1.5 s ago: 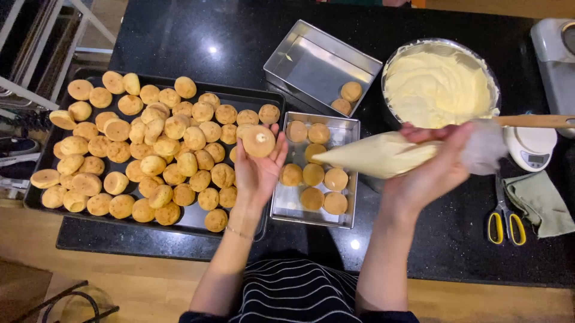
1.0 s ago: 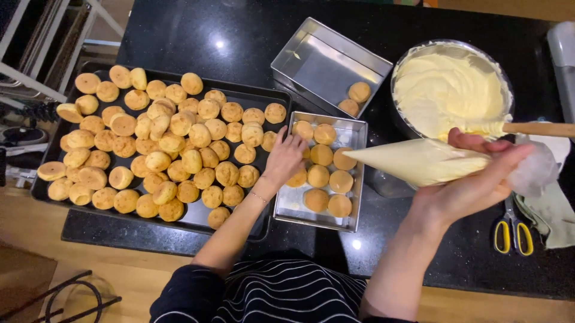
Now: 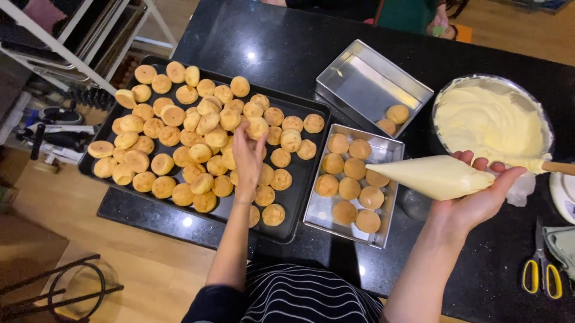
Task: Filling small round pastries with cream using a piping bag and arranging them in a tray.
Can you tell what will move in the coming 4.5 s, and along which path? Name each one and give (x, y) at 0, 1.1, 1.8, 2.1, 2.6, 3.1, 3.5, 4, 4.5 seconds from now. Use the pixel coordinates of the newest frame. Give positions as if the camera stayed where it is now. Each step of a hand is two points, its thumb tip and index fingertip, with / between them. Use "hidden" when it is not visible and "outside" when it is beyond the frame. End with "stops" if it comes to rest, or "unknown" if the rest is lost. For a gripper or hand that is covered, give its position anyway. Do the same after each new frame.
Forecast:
piping bag of cream: (440, 177) (438, 200) (435, 195) (436, 194) (421, 188) (413, 187) (405, 181) (396, 181) (484, 204)
small round golden pastry: (256, 128) (342, 172) (346, 173) (347, 172) (341, 176) (337, 176) (332, 173) (323, 173) (319, 178)
left hand: (265, 133)/(253, 126) (336, 180)/(340, 167) (337, 178)/(342, 166) (337, 179)/(341, 164) (324, 161)/(345, 156) (320, 162)/(339, 154) (314, 160)/(330, 152) (310, 160)/(327, 151) (328, 179)/(328, 163)
right hand: (523, 170)/(495, 174) (548, 217)/(482, 213) (541, 205)/(481, 206) (544, 202)/(485, 203) (506, 185)/(462, 179) (489, 180)/(449, 177) (466, 170)/(432, 170) (445, 157)/(421, 163) outside/(561, 179)

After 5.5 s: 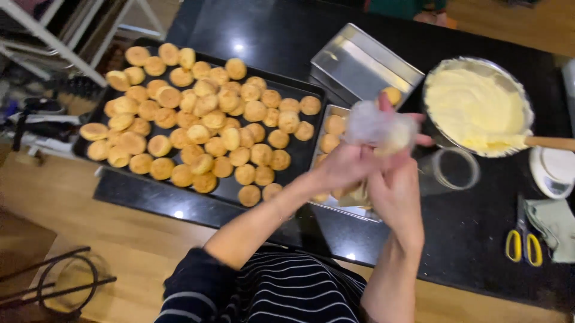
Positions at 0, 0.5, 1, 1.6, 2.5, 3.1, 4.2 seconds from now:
piping bag of cream: (382, 148) (301, 153) (262, 105) (261, 112) (350, 138) (451, 174) (455, 163)
small round golden pastry: hidden hidden hidden (118, 103) (285, 131) (367, 154) (375, 150)
left hand: (389, 168)/(383, 162) (333, 22)/(332, 69) (293, 80)/(297, 84) (140, 108)/(141, 105) (266, 133)/(279, 125) (358, 155)/(361, 149) (363, 148)/(365, 140)
right hand: (369, 158)/(372, 157) (303, 109)/(302, 131) (303, 83)/(292, 85) (280, 94)/(272, 100) (415, 137)/(375, 143) (526, 168)/(467, 185) (521, 148)/(468, 173)

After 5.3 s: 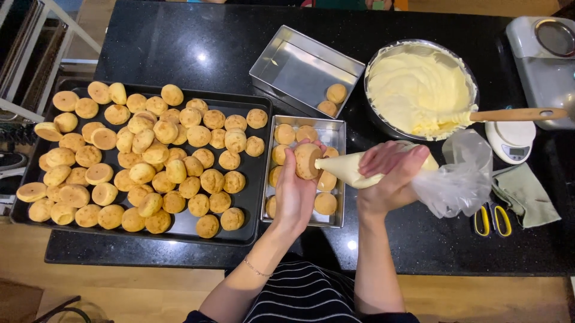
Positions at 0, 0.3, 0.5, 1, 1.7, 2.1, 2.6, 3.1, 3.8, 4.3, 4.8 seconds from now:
piping bag of cream: (370, 169) (371, 163) (380, 136) (512, 130) (432, 169) (519, 155) (515, 189) (523, 216) (440, 188) (451, 187) (424, 167)
small round golden pastry: (307, 161) (311, 156) (318, 136) (341, 99) (340, 103) (355, 83) (336, 93) (330, 139) stops
left hand: (285, 149)/(307, 139) (289, 145)/(310, 133) (301, 122)/(323, 116) (328, 95)/(351, 92) (326, 94)/(340, 96) (357, 82)/(352, 71) (344, 96)/(337, 85) (336, 146)/(331, 129) (297, 213)/(289, 189) (286, 214)/(289, 186) (309, 204)/(307, 199)
right hand: (420, 148)/(379, 173) (418, 143)/(380, 164) (394, 112)/(380, 123) (563, 117)/(511, 124) (414, 173)/(420, 175) outside/(554, 166) outside/(561, 209) outside/(574, 243) (518, 178)/(492, 184) (534, 183)/(508, 185) (492, 149)/(472, 158)

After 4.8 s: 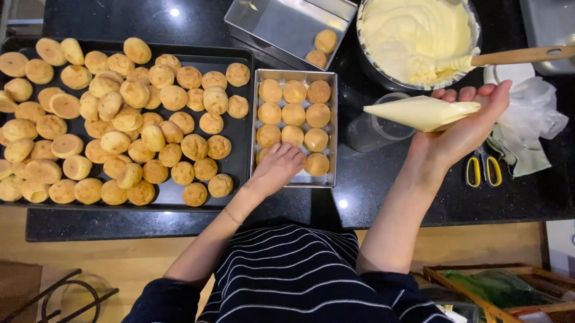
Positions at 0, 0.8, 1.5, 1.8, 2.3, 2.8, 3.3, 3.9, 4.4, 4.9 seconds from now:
piping bag of cream: (429, 113) (442, 119) (436, 118) (438, 122) (463, 131) (457, 116) (323, 97) (277, 126) (256, 127) (182, 118)
small round golden pastry: (316, 164) (319, 164) (310, 161) (311, 161) (326, 9) (337, 23) stops
left hand: (303, 164)/(301, 158) (325, 176)/(312, 148) (317, 174)/(305, 147) (316, 172)/(306, 146) (336, 19)/(320, 8) outside/(315, 11) outside/(378, 26) (248, 20)/(252, 33) (282, 206)/(289, 181) (90, 170)/(74, 153)
right hand: (507, 86)/(483, 99) (520, 94)/(496, 107) (512, 88)/(489, 101) (510, 94)/(491, 104) (532, 111)/(513, 120) (525, 101)/(500, 108) (334, 61)/(311, 95) (261, 92)/(254, 57) (280, 93)/(270, 108) (186, 81)/(188, 84)

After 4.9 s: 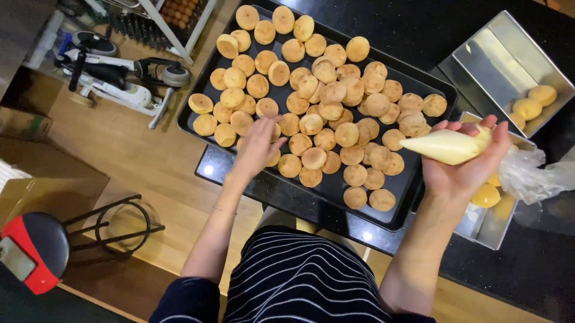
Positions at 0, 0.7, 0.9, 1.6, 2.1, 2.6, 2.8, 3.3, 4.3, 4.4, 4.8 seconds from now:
piping bag of cream: (454, 146) (450, 152) (511, 171) outside outside outside outside outside outside outside outside
small round golden pastry: hidden (292, 140) (314, 133) (523, 210) (554, 208) (548, 205) (554, 206) (556, 204) outside outside outside
left hand: (285, 140)/(281, 120) (301, 152)/(303, 136) (313, 136)/(312, 133) (511, 206)/(514, 203) (540, 201)/(544, 186) (534, 201)/(534, 186) (541, 202)/(537, 183) (540, 188)/(552, 179) outside outside outside/(573, 65)
right hand: (501, 123)/(490, 123) (501, 128)/(486, 135) outside/(552, 156) outside outside outside outside outside outside outside outside

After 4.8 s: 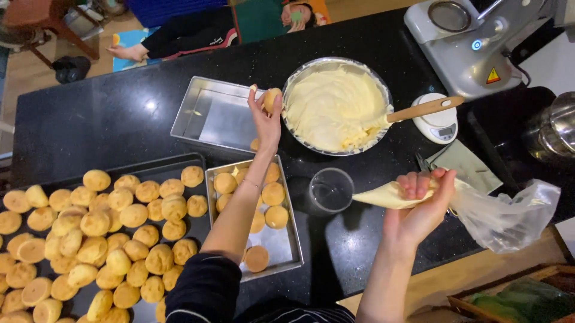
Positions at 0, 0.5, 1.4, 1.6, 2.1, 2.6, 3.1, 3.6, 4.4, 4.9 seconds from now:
piping bag of cream: (404, 194) (405, 191) (422, 239) (436, 253) (443, 246) (426, 245) (327, 159) (342, 161) (408, 186) (354, 191)
small round golden pastry: (271, 100) (272, 100) (282, 248) stops
left hand: (278, 98)/(251, 89) (279, 98)/(250, 87) (290, 233)/(272, 212) (281, 153)/(298, 133) (283, 145)/(320, 137) (283, 172)/(293, 154) (314, 135)/(336, 143) (336, 175)/(330, 174) (378, 202)/(369, 194) (327, 191)/(328, 191)
right hand: (456, 175)/(437, 176) (457, 173)/(436, 174) (495, 224)/(471, 223) (507, 235)/(484, 236) (508, 226)/(486, 229) (470, 220)/(451, 213) (313, 197)/(312, 186) (344, 215)/(360, 169) (453, 146)/(452, 154) (391, 183)/(388, 192)

